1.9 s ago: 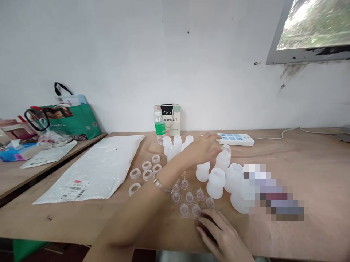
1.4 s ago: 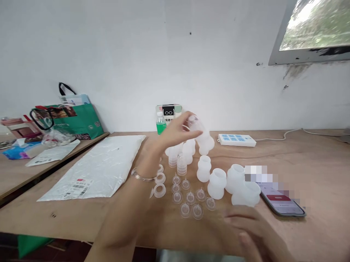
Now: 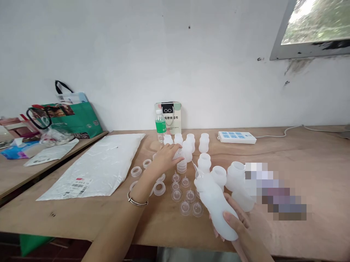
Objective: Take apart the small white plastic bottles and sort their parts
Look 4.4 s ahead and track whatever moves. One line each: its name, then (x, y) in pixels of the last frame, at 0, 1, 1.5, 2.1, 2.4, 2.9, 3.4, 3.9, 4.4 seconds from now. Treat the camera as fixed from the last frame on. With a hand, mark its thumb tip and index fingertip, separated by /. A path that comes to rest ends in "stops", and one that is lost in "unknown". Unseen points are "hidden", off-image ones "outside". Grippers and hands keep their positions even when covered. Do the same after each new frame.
white plastic bottle body: (217, 207) (202, 192) (199, 189) (196, 187) (217, 193) (214, 166) (213, 151) stops
translucent screw ring: (202, 181) (193, 170) (190, 167) (184, 163) (173, 154) (172, 152) (175, 156) (184, 159) (186, 166)
clear silicone nipple: (198, 173) (191, 163) (187, 159) (181, 159) (171, 152) (172, 151) (174, 155) (181, 158) (181, 166)
left hand: (184, 159)/(182, 151) (190, 173)/(195, 160) (189, 175)/(190, 151) (183, 168)/(186, 153) (173, 153)/(177, 149) (178, 156)/(179, 150) (183, 163)/(179, 154) (183, 163)/(182, 156) (184, 167)/(181, 164)
right hand: (221, 207)/(212, 202) (196, 200)/(199, 189) (197, 193)/(197, 184) (195, 193)/(198, 179) (216, 201)/(233, 178) unknown

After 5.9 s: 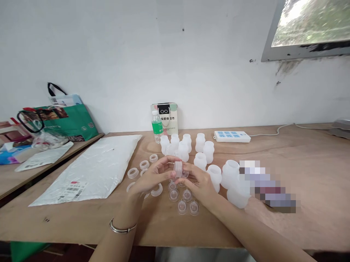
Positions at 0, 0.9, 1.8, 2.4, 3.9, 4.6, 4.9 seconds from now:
translucent screw ring: (178, 169) (158, 157) (166, 157) (172, 156) (180, 170) (183, 167) (185, 167)
clear silicone nipple: (183, 171) (182, 162) (200, 145) (195, 158) (181, 168) stops
left hand: (177, 172)/(181, 161) (162, 146)/(165, 154) (169, 159)/(171, 151) (176, 164)/(170, 147) (177, 167)/(181, 160) (183, 167)/(183, 160) (182, 167)/(183, 167)
right hand: (177, 179)/(177, 173) (181, 168)/(176, 159) (197, 149)/(195, 144) (191, 162)/(190, 156) (182, 170)/(182, 161) (183, 173)/(181, 161) (181, 172)/(180, 158)

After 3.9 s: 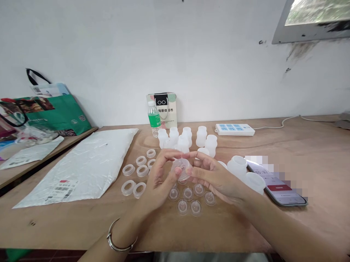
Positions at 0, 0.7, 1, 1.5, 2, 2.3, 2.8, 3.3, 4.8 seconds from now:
white plastic bottle body: (221, 167) (221, 167) (221, 167) (221, 167) (221, 167) (221, 167) (221, 167) (221, 167) (189, 168)
translucent screw ring: (181, 170) (184, 167) (187, 165) (188, 166) (190, 168) (191, 167) (190, 168) (187, 170) (175, 159)
clear silicone nipple: (182, 168) (183, 167) (183, 165) (181, 164) (182, 167) (182, 163) (183, 167) (178, 168) (169, 154)
left hand: (177, 167)/(182, 157) (184, 167)/(184, 159) (183, 166)/(185, 166) (175, 161)/(174, 165) (177, 161)/(176, 164) (182, 165)/(181, 158) (178, 169)/(179, 168) (184, 182)/(186, 154) (179, 165)/(175, 154)
right hand: (183, 170)/(183, 159) (185, 174)/(182, 159) (182, 172)/(181, 155) (181, 173)/(180, 157) (181, 180)/(183, 157) (183, 177)/(188, 158) (184, 178)/(187, 159) (187, 173)/(186, 157) (174, 176)/(187, 157)

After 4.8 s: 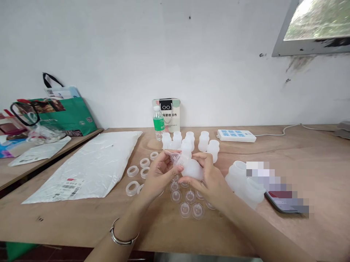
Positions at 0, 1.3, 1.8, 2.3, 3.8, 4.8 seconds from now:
white plastic bottle body: (192, 170) (192, 189) (196, 184) (195, 192) (191, 206) (199, 186)
translucent screw ring: (180, 161) (181, 161) (190, 160) (186, 168) (181, 180) (189, 163)
clear silicone nipple: (174, 156) (178, 153) (186, 150) (181, 162) (171, 170) (181, 155)
left hand: (184, 166)/(180, 156) (172, 157)/(177, 147) (173, 158)/(180, 153) (183, 172)/(182, 165) (188, 152)/(182, 147) (182, 159)/(183, 144)
right hand: (179, 177)/(191, 160) (194, 163)/(192, 162) (198, 166)/(194, 163) (192, 178)/(193, 170) (185, 220)/(173, 197) (189, 184)/(186, 181)

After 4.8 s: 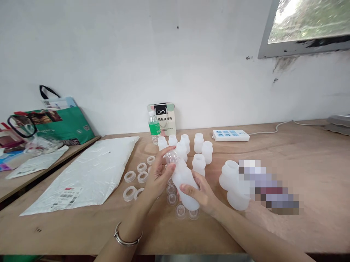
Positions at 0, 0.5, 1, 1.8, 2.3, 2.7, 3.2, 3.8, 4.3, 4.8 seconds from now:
white plastic bottle body: (186, 187) (170, 175) (149, 147) stops
clear bottle cap: (172, 157) (157, 147) (146, 137) stops
translucent screw ring: (177, 167) (161, 155) (147, 140) stops
translucent screw ring: (153, 194) (153, 194) (153, 194) (153, 193) (168, 165) (171, 177) (175, 177) (177, 173) (172, 177) (182, 177)
clear silicone nipple: (181, 211) (181, 211) (181, 211) (181, 210) (177, 190) (180, 183) (177, 178) (175, 172) (174, 177) (182, 178)
left hand: (173, 163)/(175, 148) (166, 163)/(153, 137) (152, 142)/(144, 135) (156, 192)/(157, 186) (170, 174)/(173, 160) (171, 183)/(177, 168) (176, 186)/(181, 171) (175, 172)/(175, 170) (177, 175)/(175, 173) (180, 173)/(183, 171)
right hand: (180, 186)/(179, 184) (172, 189)/(175, 169) (173, 191)/(171, 182) (174, 226)/(177, 210) (171, 194)/(179, 190) (175, 182)/(177, 174) (178, 183)/(183, 174) (177, 178)/(179, 166) (178, 175)/(179, 172) (180, 171)/(182, 174)

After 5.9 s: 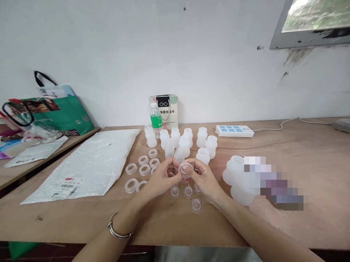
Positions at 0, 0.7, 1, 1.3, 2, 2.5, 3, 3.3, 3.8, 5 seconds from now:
translucent screw ring: (185, 170) (184, 170) (183, 169) (185, 169) (182, 169) (183, 167) (183, 168) (183, 167) (183, 168) (185, 177)
left hand: (186, 174)/(180, 171) (185, 173)/(178, 173) (183, 170)/(176, 170) (185, 172)/(179, 170) (184, 172)/(176, 170) (184, 169)/(179, 168) (185, 171)/(177, 170) (183, 166)/(178, 168) (177, 169)/(181, 167) (179, 172)/(180, 178)
right hand: (183, 166)/(182, 167) (181, 171)/(182, 169) (183, 165)/(180, 164) (185, 165)/(185, 168) (179, 172)/(179, 166) (181, 171)/(182, 165) (181, 171)/(181, 165) (182, 168)/(183, 164) (180, 173)/(178, 160) (178, 183)/(177, 173)

